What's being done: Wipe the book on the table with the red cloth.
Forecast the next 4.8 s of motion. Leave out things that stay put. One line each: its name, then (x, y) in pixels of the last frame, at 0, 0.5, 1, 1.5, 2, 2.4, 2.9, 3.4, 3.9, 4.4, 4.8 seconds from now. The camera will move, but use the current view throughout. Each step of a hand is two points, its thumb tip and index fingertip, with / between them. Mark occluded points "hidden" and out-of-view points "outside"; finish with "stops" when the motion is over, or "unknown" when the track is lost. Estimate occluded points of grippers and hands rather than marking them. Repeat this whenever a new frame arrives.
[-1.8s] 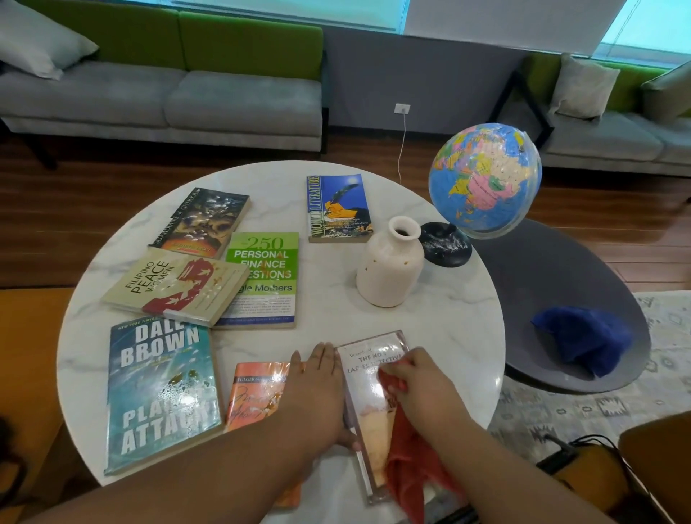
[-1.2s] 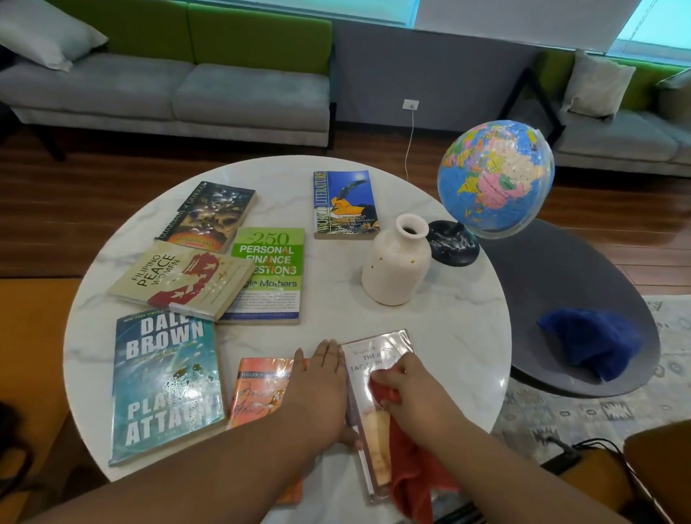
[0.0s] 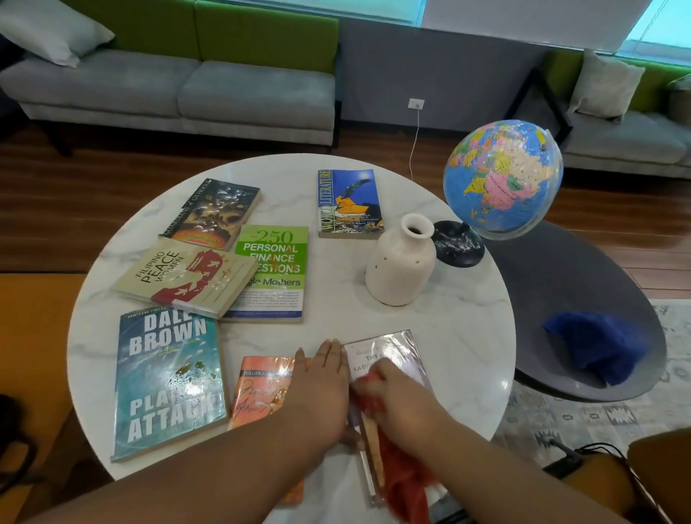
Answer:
red cloth: (402, 465) (412, 483) (411, 451) (401, 419) (395, 440) (409, 444) (421, 487) (435, 514) (435, 478) (405, 497) (419, 503)
left hand: (364, 435)/(343, 339) (366, 436)/(344, 339) (364, 436)/(343, 339) (366, 434)/(343, 340) (333, 425)/(351, 379) (322, 426)/(350, 379) (323, 423)/(352, 377) (329, 424)/(358, 384) (330, 429)/(361, 386) (329, 421)/(360, 383) (325, 426)/(358, 384)
right hand: (360, 397)/(347, 380) (370, 432)/(356, 413) (378, 380)/(366, 366) (389, 342)/(383, 334) (349, 372)/(337, 360) (367, 380)/(354, 363) (397, 438)/(376, 418) (425, 456)/(414, 439) (425, 469)/(413, 454) (377, 445)/(366, 433) (381, 436)/(375, 427)

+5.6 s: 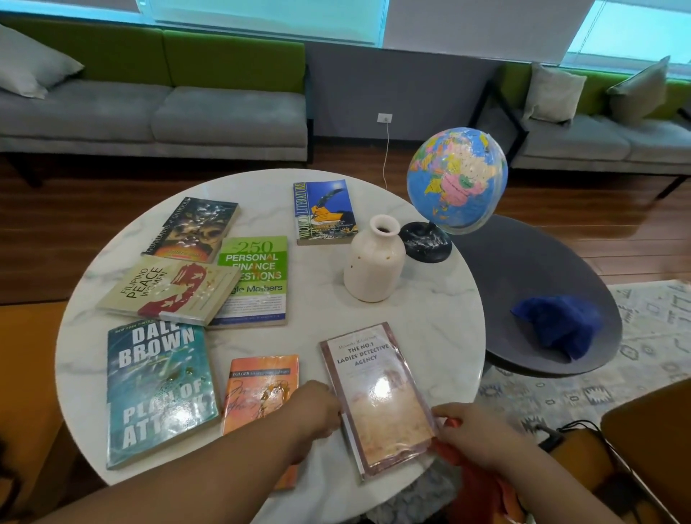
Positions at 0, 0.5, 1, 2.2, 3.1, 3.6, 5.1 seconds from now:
red cloth: (475, 486) (443, 477) (450, 397) (436, 303) (415, 339) (368, 398) (451, 342)
The No.1 Ladies' Detective Agency book: (376, 397) (362, 374) (287, 294) (322, 204) stops
teal Dale Brown Plan of Attack book: (160, 387) (160, 387) (160, 387) (160, 387) (160, 387) (163, 373) (368, 393)
right hand: (439, 440)/(424, 437) (416, 430)/(406, 408) (417, 358)/(409, 347) (406, 288)/(401, 283) (385, 330)/(372, 312) (336, 390)/(322, 364) (440, 299)/(458, 282)

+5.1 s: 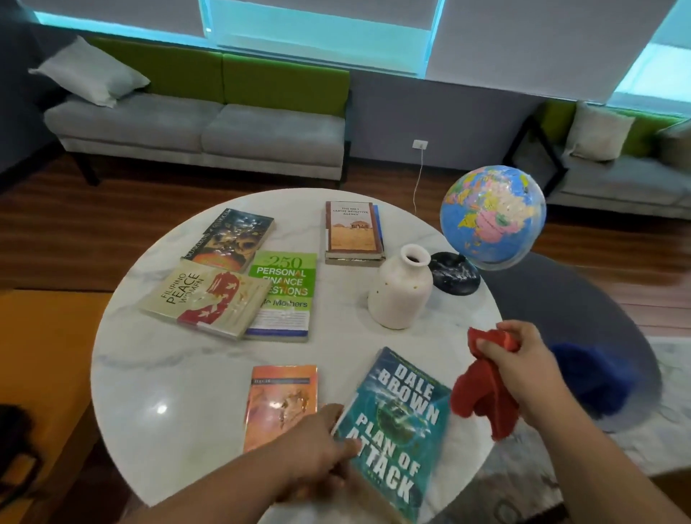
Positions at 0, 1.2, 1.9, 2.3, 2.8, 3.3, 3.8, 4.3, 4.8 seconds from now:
red cloth: (484, 386) (461, 468) (457, 469) (466, 484) (468, 482) (463, 498) (451, 495) (454, 491) (435, 510)
teal Dale Brown Plan of Attack book: (393, 427) (405, 435) (411, 437) (416, 436) (413, 434) (411, 432) (408, 433) stops
left hand: (363, 446)/(356, 413) (367, 474)/(377, 383) (381, 494)/(374, 398) (398, 500)/(380, 401) (391, 495)/(375, 400) (387, 493)/(372, 401) (382, 493)/(367, 405) (378, 487)/(368, 404) (374, 486)/(366, 406)
right hand: (475, 339)/(496, 323) (434, 419)/(427, 406) (434, 417)/(432, 404) (436, 444)/(427, 428) (435, 443)/(422, 425) (424, 470)/(407, 457) (406, 455)/(394, 443) (409, 450)/(394, 438) (418, 512)/(399, 494)

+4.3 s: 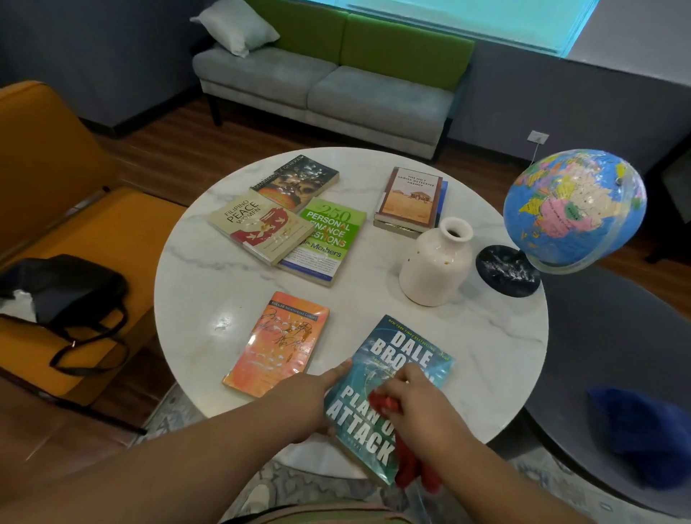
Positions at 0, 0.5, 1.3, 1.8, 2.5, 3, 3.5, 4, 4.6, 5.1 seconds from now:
red cloth: (406, 456) (377, 461) (400, 478) (383, 467) (415, 451) (421, 445) (414, 447) (418, 432) (419, 444) (417, 443)
left hand: (337, 424)/(353, 352) (334, 422)/(351, 353) (336, 417)/(349, 352) (329, 415)/(350, 356) (338, 409)/(356, 350) stops
right hand: (376, 404)/(367, 389) (360, 454)/(351, 435) (365, 419)/(359, 405) (339, 395)/(331, 378) (397, 381)/(387, 366) (390, 387)/(378, 367) (377, 389)/(365, 372) (387, 365)/(377, 349) (383, 386)/(364, 372) (392, 375)/(375, 360)

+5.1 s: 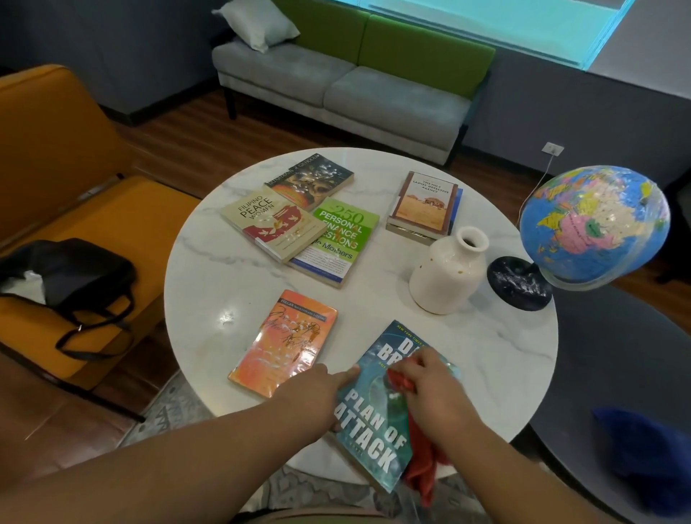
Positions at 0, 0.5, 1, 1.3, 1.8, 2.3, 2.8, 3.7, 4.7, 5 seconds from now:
red cloth: (421, 452) (400, 470) (409, 442) (405, 432) (402, 428) (400, 456) (441, 343) (371, 433) (357, 361) (336, 364)
left hand: (342, 416)/(361, 356) (342, 422)/(339, 380) (341, 423)/(338, 383) (340, 422)/(338, 381) (341, 421)/(336, 381) (341, 421)/(332, 388) (343, 422)/(335, 386) (343, 421)/(333, 387) (330, 414)/(315, 405) (326, 414)/(313, 403)
right hand: (399, 381)/(383, 365) (359, 409)/(347, 397) (379, 376)/(360, 356) (376, 369)/(362, 349) (374, 368)/(354, 349) (375, 404)/(349, 378) (443, 313)/(439, 280) (369, 456)/(352, 427) (352, 371)/(344, 352) (325, 388)/(316, 381)

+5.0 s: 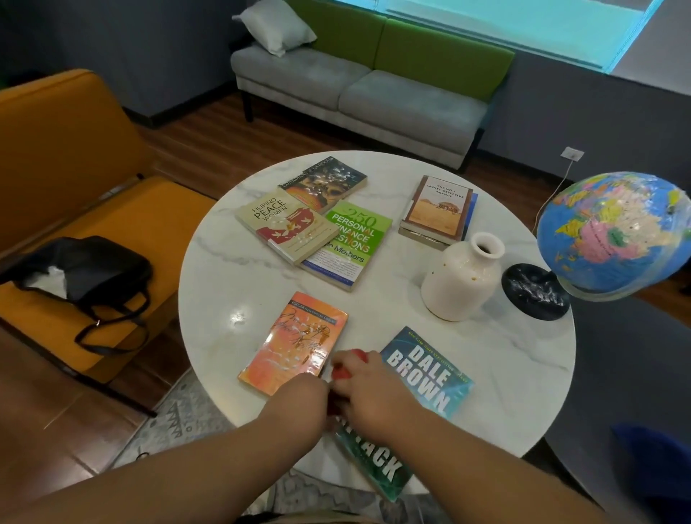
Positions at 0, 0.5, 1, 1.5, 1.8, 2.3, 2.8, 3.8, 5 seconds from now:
red cloth: (345, 367) (395, 351) (430, 385) (419, 430) (464, 414) (468, 411) (488, 413) (366, 335) (400, 311)
teal Dale Brown Plan of Attack book: (399, 408) (394, 415) (397, 412) (402, 412) (401, 411) (402, 411) (395, 396) (335, 240) (445, 202)
left hand: (334, 417)/(321, 406) (337, 419)/(322, 400) (345, 424)/(336, 393) (362, 439)/(343, 387) (366, 437)/(346, 388) (366, 438)/(351, 396) (349, 390)/(349, 375) (290, 251)/(303, 240) (409, 214)/(405, 218)
right hand: (333, 391)/(325, 383) (392, 357)/(385, 333) (420, 401)/(412, 371) (412, 454)/(396, 425) (459, 407)/(444, 384) (469, 404)/(451, 387) (495, 363)/(471, 376) (361, 294)/(360, 287) (393, 286)/(392, 281)

